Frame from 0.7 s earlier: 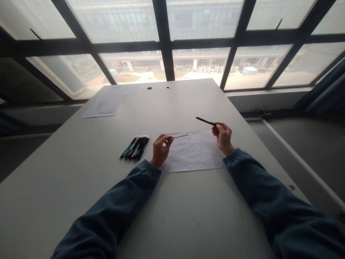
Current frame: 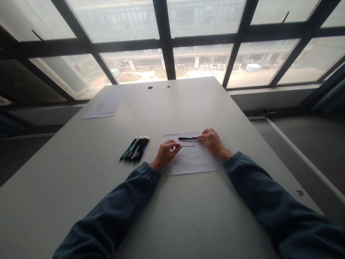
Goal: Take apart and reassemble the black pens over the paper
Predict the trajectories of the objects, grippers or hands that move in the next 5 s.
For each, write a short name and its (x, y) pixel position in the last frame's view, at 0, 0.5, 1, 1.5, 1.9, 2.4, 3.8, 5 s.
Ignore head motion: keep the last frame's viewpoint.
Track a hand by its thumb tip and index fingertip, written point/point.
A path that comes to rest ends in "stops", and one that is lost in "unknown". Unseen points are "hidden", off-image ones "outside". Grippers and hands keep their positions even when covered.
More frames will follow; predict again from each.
left hand: (181, 147)/(181, 147) (182, 147)/(182, 147) (180, 147)/(181, 147) (175, 144)/(178, 140) (175, 145)/(179, 144) (169, 144)/(174, 139) (177, 144)/(179, 141) (178, 147)/(179, 147)
right hand: (198, 138)/(197, 139) (192, 146)/(191, 145) (196, 144)/(194, 145) (195, 144)/(195, 146) (197, 138)/(199, 144) (202, 135)/(203, 141) (204, 135)/(200, 135) (197, 144)/(196, 147)

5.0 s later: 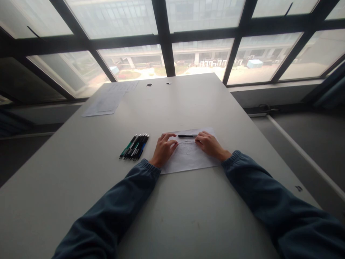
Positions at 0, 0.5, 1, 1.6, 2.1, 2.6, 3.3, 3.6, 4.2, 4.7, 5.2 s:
left hand: (177, 144)/(178, 144) (178, 143)/(178, 144) (178, 143)/(179, 144) (180, 145)/(181, 144) (175, 140)/(177, 136) (177, 141)/(177, 140) (181, 143)/(181, 142) (181, 144)/(182, 141) (181, 144)/(182, 144) stops
right hand: (196, 141)/(196, 144) (195, 141)/(195, 143) (195, 140)/(194, 143) (193, 143)/(192, 146) (193, 142)/(192, 144) (195, 139)/(193, 141) (193, 142)/(192, 144) (193, 143)/(191, 146) (191, 146)/(188, 147) (197, 136)/(192, 133) (195, 140)/(193, 137)

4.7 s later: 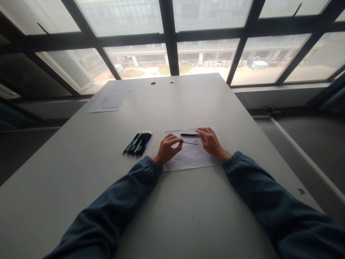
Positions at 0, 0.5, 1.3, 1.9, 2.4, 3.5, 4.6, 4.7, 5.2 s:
black pen barrel: (191, 135) (195, 137) (202, 131) (198, 133) (193, 136) (191, 137) stops
thin ink refill: (190, 143) (188, 141) (179, 130) (182, 134) (180, 137) hidden hidden hidden hidden
left hand: (182, 143)/(184, 143) (181, 141)/(183, 141) (172, 134)/(173, 133) (175, 136)/(176, 135) (178, 138)/(180, 138) (182, 140)/(180, 138) stops
right hand: (200, 135)/(194, 133) (197, 140)/(195, 137) (205, 132)/(202, 132) (202, 134)/(200, 133) (198, 137)/(195, 138) (196, 139)/(194, 139) stops

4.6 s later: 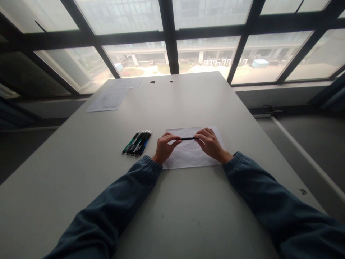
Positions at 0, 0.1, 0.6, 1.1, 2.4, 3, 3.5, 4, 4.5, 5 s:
left hand: (183, 141)/(181, 139) (183, 141)/(181, 139) (183, 142)/(182, 139) (183, 143)/(182, 140) (182, 140)/(180, 140) (178, 138)/(177, 144) (181, 139)/(179, 142) (184, 142)/(181, 136) (181, 139)/(178, 146) (181, 139)/(179, 144)

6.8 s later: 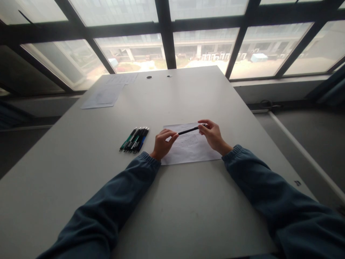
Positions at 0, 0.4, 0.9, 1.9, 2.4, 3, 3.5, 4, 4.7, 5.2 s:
black pen barrel: (191, 129) (205, 131) (209, 132) (211, 125) (214, 125) (208, 128) (210, 128) (209, 128) (215, 126) (200, 131)
small pen tip cone: hidden (198, 139) (200, 142) (196, 124) (199, 128) hidden hidden hidden (201, 125) (184, 131)
left hand: (179, 136)/(178, 137) (175, 134)/(178, 138) (173, 131)/(176, 136) (177, 137)/(180, 131) (180, 141)/(182, 134) (180, 141)/(183, 134) (180, 141)/(182, 134) (180, 141)/(182, 134) (179, 141)/(181, 134) (179, 136)/(177, 127)
right hand: (197, 126)/(197, 125) (215, 113)/(210, 123) (217, 117)/(217, 127) (206, 120)/(209, 123) (201, 123)/(204, 127) (196, 128)/(200, 131) (198, 126)/(202, 130) (197, 128)/(201, 131) (202, 122)/(206, 126) (197, 128)/(199, 131)

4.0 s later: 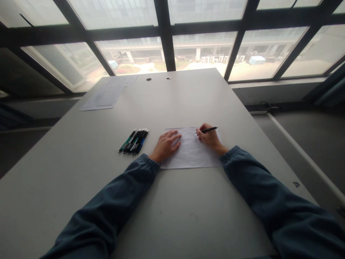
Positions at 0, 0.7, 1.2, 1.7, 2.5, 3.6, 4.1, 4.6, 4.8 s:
black pen barrel: (208, 129) (214, 128) (199, 133) (191, 135) (188, 132) (183, 132) (181, 133) (191, 120) (217, 108)
small pen tip cone: hidden (201, 127) (184, 133) hidden hidden hidden hidden (178, 114) (209, 101)
left hand: (179, 143)/(182, 136) (179, 142)/(181, 136) (178, 138)/(177, 129) (179, 140)/(179, 137) (175, 136)/(176, 134) (169, 131)/(170, 132) (167, 129)/(168, 136) (167, 129)/(170, 128) (169, 131)/(171, 130)
right hand: (196, 129)/(200, 132) (202, 123)/(205, 127) (196, 130)/(198, 133) (201, 126)/(193, 132) (202, 125)/(194, 130) (195, 133)/(194, 135) (195, 135)/(192, 137) (202, 125)/(201, 129) (224, 115)/(222, 117)

